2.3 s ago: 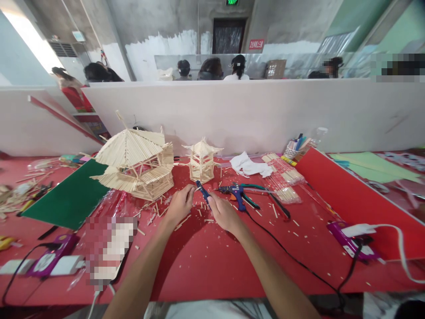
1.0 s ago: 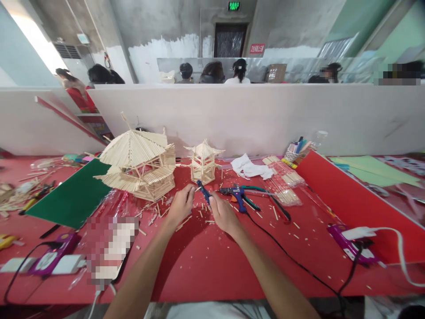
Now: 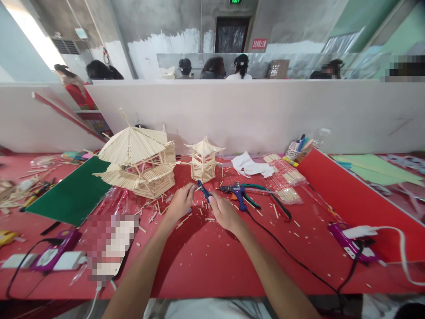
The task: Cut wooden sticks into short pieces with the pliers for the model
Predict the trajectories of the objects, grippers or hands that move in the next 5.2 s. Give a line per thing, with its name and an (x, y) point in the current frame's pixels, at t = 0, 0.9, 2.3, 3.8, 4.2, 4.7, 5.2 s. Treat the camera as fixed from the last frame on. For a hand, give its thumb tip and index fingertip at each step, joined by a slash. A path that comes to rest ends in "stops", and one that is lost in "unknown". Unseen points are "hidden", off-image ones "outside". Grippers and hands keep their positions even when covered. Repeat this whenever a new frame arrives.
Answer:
blue-handled cutting pliers: (209, 197) (208, 196) (221, 200) (228, 227) stops
short thin wooden stick: (198, 188) (197, 188) (199, 189) (202, 207) (202, 203) (206, 197) (204, 200)
left hand: (195, 187)/(196, 195) (195, 187)/(198, 191) (198, 190)/(202, 186) (201, 211)/(202, 212) (203, 203)/(204, 206) (204, 198)/(205, 199) (206, 200)/(202, 191)
right hand: (210, 197)/(207, 202) (210, 196)/(207, 203) (215, 201)/(217, 194) (204, 213)/(204, 207) (205, 207)/(204, 204) (208, 197)/(207, 195) (207, 200)/(207, 200)

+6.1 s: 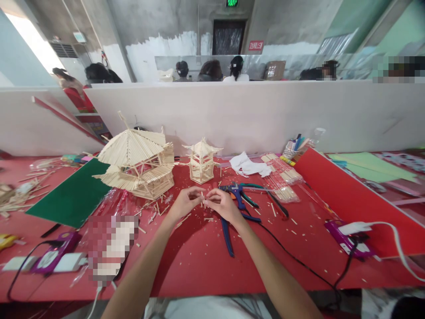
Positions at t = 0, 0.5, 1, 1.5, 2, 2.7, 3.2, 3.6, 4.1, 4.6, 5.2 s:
short thin wooden stick: (203, 199) (203, 200) (204, 200) (204, 200) (204, 200) (210, 193) (211, 192) (211, 192) (210, 192) (208, 197) (207, 199)
left hand: (204, 198)/(206, 193) (205, 199)/(205, 195) (206, 199)/(204, 197) (206, 199)/(205, 197) (207, 199)/(205, 198) (209, 200)/(211, 193) (207, 199)/(211, 195) (207, 200)/(211, 196) (209, 199)/(210, 194) (211, 200)/(209, 202) (211, 205)/(209, 206)
right hand: (204, 201)/(208, 198) (203, 202)/(209, 199) (204, 202)/(208, 199) (204, 204)/(208, 199) (204, 205)/(208, 198) (209, 196)/(213, 192) (210, 197)/(212, 195) (211, 194)/(210, 196) (211, 192)/(210, 195) (209, 196)/(208, 197) (208, 199)/(210, 202)

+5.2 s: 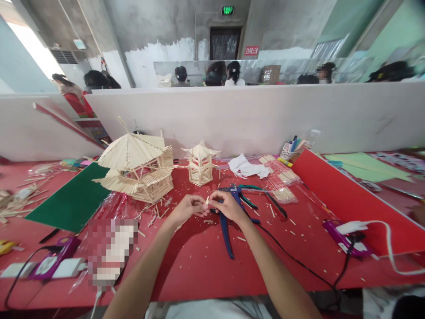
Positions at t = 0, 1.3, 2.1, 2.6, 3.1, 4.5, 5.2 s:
blue-handled cutting pliers: (225, 225) (225, 225) (225, 225) (225, 225) (227, 223) (209, 206) (209, 206)
short thin wooden stick: (207, 201) (205, 200) (205, 203) (198, 195) (194, 191) (195, 196) (195, 197)
left hand: (210, 207)/(208, 208) (209, 206)/(207, 207) (210, 208)/(207, 210) (202, 200)/(198, 202) (198, 196)/(194, 199) (199, 204)/(196, 205) (198, 204)/(195, 205)
right hand: (208, 201)/(209, 204) (207, 200)/(205, 202) (207, 201)/(206, 201) (212, 212)/(219, 202) (218, 235)/(226, 207) (211, 208)/(203, 202) (211, 209)/(202, 200)

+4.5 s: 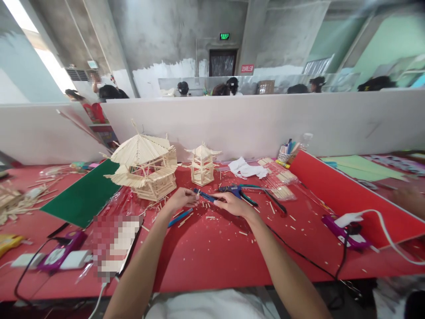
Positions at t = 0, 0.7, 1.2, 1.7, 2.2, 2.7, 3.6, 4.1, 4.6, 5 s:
blue-handled cutting pliers: (211, 198) (211, 199) (210, 200) (208, 199) (207, 199) (206, 199) (220, 200) (228, 219) stops
left hand: (201, 199)/(199, 201) (201, 199)/(197, 201) (200, 199)/(196, 202) (200, 198)/(196, 201) (201, 199)/(196, 202) (200, 201)/(196, 202) (195, 195)/(192, 199) (194, 194)/(194, 195) (203, 193)/(201, 196) (204, 192)/(203, 196)
right hand: (213, 202)/(206, 198) (213, 204)/(204, 197) (213, 203)/(204, 196) (209, 198)/(205, 203) (207, 198)/(211, 206) (207, 198)/(211, 206) (216, 199)/(223, 202) (220, 212)/(228, 202) (201, 196)/(198, 185) (203, 195)/(199, 187)

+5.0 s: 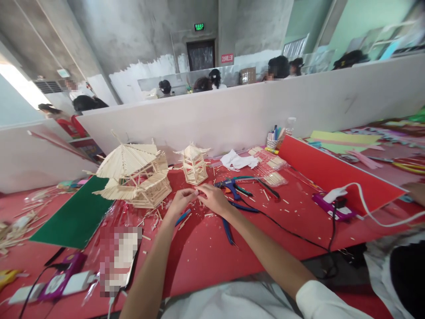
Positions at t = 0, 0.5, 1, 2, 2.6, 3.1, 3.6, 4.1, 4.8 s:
short thin wooden stick: (197, 191) (202, 190) (202, 189) (201, 190) (201, 189) (202, 188) (201, 189) (202, 189) (205, 185)
left hand: (199, 193)/(199, 196) (202, 206)/(204, 200) (199, 197)/(203, 190) (202, 198)/(204, 190) (201, 197)/(203, 188) (202, 198)/(203, 190) (202, 199)/(204, 191) (201, 197)/(203, 191) (200, 206)/(203, 199)
right hand: (198, 195)/(193, 188) (206, 192)/(200, 188) (203, 192)/(202, 189) (200, 194)/(202, 189) (201, 193)/(202, 187) (200, 192)/(202, 187) (200, 193)/(203, 187) (200, 193)/(203, 188) (206, 185)/(206, 186)

